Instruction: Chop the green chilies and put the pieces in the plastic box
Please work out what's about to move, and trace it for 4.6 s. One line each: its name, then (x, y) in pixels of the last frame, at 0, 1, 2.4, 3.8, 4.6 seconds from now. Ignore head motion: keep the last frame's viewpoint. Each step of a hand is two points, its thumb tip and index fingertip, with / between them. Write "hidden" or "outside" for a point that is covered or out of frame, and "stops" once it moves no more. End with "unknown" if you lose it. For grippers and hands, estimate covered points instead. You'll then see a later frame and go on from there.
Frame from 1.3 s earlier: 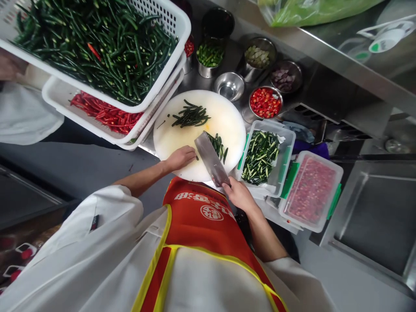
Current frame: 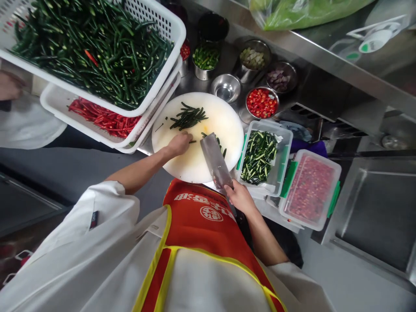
steel cleaver: (217, 164) (208, 157) (210, 168) (212, 161) (201, 165)
green chili: (192, 141) (194, 158) hidden hidden hidden
left hand: (186, 143)/(191, 143) (194, 156)/(194, 159) (192, 164)/(194, 164) (172, 151)/(177, 151) (187, 162)/(190, 163)
right hand: (226, 185)/(225, 187) (217, 178)/(217, 179) (224, 186)/(225, 188) (223, 182)/(223, 184) (220, 185)/(221, 187)

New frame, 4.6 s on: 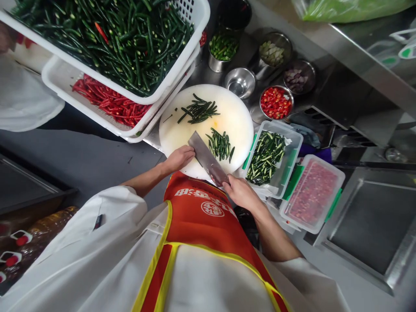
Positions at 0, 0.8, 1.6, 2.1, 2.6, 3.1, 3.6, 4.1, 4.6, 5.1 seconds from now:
steel cleaver: (209, 161) (202, 162) (208, 162) (205, 147) (211, 160) (208, 159) (202, 147) (209, 165) (210, 155) (209, 156)
green chili: hidden hidden hidden hidden (186, 119) (195, 155) hidden hidden hidden hidden
green chili: hidden hidden hidden hidden hidden hidden hidden (197, 123) (189, 143) hidden
left hand: (194, 157)/(197, 158) (182, 116)/(183, 117) (194, 159)/(196, 159) (193, 159)/(195, 159) (180, 119)/(182, 119) (194, 155)/(195, 157) (193, 155)/(196, 156) (194, 125)/(193, 129) (188, 143)/(194, 144) (193, 149)/(194, 151)
right hand: (226, 183)/(227, 185) (218, 183)/(219, 186) (224, 184)/(224, 186) (215, 170)/(215, 172) (224, 181)/(225, 185) (225, 181)/(225, 183) (214, 170)/(215, 172) (225, 186)/(224, 189) (221, 178)/(220, 175) (223, 178)/(224, 178)

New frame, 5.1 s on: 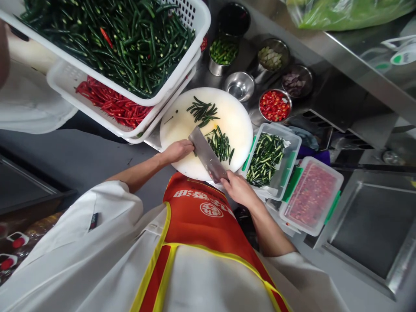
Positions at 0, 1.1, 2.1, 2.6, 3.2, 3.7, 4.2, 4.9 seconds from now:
steel cleaver: (209, 157) (209, 170) (211, 161) (211, 149) (216, 161) (216, 164) (216, 153) (219, 160)
green chili: hidden (206, 122) (199, 142) (196, 152) hidden hidden hidden hidden
green chili: hidden hidden hidden hidden (191, 131) (199, 156) (200, 153) hidden
left hand: (193, 150)/(194, 152) (203, 123)/(201, 126) (195, 155)/(196, 155) (196, 148)/(196, 150) (188, 131)/(189, 133) (198, 156)/(200, 157) (199, 145)/(199, 148) (192, 140)/(189, 141)
right hand: (222, 179)/(223, 179) (227, 190)/(227, 194) (228, 183)/(228, 184) (221, 172)/(221, 174) (224, 183)/(224, 185) (230, 187)/(232, 190) (223, 176)/(224, 179) (228, 183)/(228, 186)

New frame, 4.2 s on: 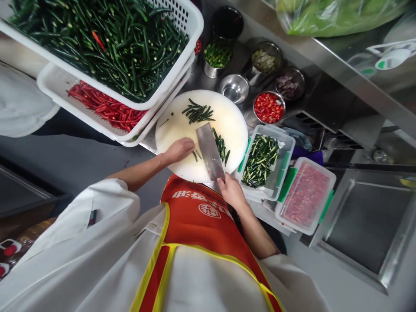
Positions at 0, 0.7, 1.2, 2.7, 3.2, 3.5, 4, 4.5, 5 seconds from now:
steel cleaver: (211, 155) (215, 163) (212, 162) (214, 157) (207, 166) (209, 162) (210, 165) (215, 152) (207, 166)
green chili: hidden (189, 128) (193, 153) (190, 154) hidden hidden hidden hidden hidden
green chili: hidden hidden hidden hidden (197, 121) (190, 156) (192, 158) (193, 152) hidden
left hand: (195, 148)/(195, 150) (188, 143)/(185, 144) (193, 153)/(196, 155) (196, 136)/(198, 139) (194, 126)/(196, 125) (189, 155)/(192, 157) (190, 156)/(193, 158) (193, 141)/(194, 144) (183, 130)/(185, 132)
right hand: (219, 178)/(219, 181) (224, 185)/(224, 188) (222, 184)/(222, 187) (220, 180)/(221, 184) (218, 189)/(218, 192) (219, 185)/(219, 188) (223, 187)/(224, 191) (219, 177)/(220, 181) (221, 189)/(221, 191)

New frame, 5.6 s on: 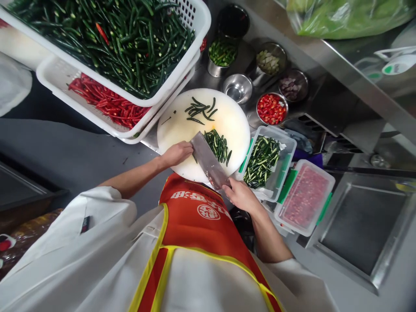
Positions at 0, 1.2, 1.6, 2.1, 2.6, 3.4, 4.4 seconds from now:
steel cleaver: (211, 162) (215, 159) (212, 164) (211, 148) (215, 159) (208, 160) (205, 170)
green chili: hidden (191, 149) (196, 157) (195, 149) hidden hidden hidden
green chili: hidden hidden hidden hidden (187, 128) (197, 159) hidden
left hand: (193, 153)/(193, 156) (188, 143)/(190, 146) (193, 154)/(195, 155) (194, 136)/(195, 138) (184, 126)/(185, 127) (194, 158)/(196, 157) (200, 117)/(202, 121)
right hand: (224, 185)/(225, 188) (222, 182)/(222, 185) (225, 187)/(226, 190) (218, 173)/(218, 177) (222, 183)/(222, 187) (224, 184)/(225, 187) (221, 193)/(222, 198)

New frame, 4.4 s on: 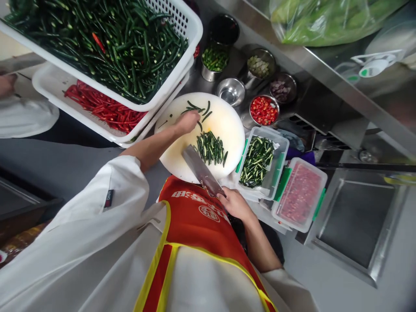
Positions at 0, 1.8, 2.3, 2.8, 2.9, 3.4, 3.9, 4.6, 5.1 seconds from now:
steel cleaver: (203, 172) hidden hidden hidden hidden (212, 130) (206, 153) (202, 161) (197, 149)
curved green chili: (200, 126) (191, 153) (191, 153) (191, 153) (191, 153) (191, 153) hidden hidden hidden
green chili: (207, 116) (207, 116) (201, 122) (174, 136) (177, 138) (165, 140) (178, 146) (184, 152) (189, 155)
left hand: (196, 120)/(198, 124) (200, 117)/(201, 121) (196, 123)/(198, 124) (170, 140)/(173, 137) (169, 142)/(172, 139) (160, 142)/(166, 139) (176, 146)/(179, 147) (189, 156)/(191, 158) (190, 156)/(190, 159)

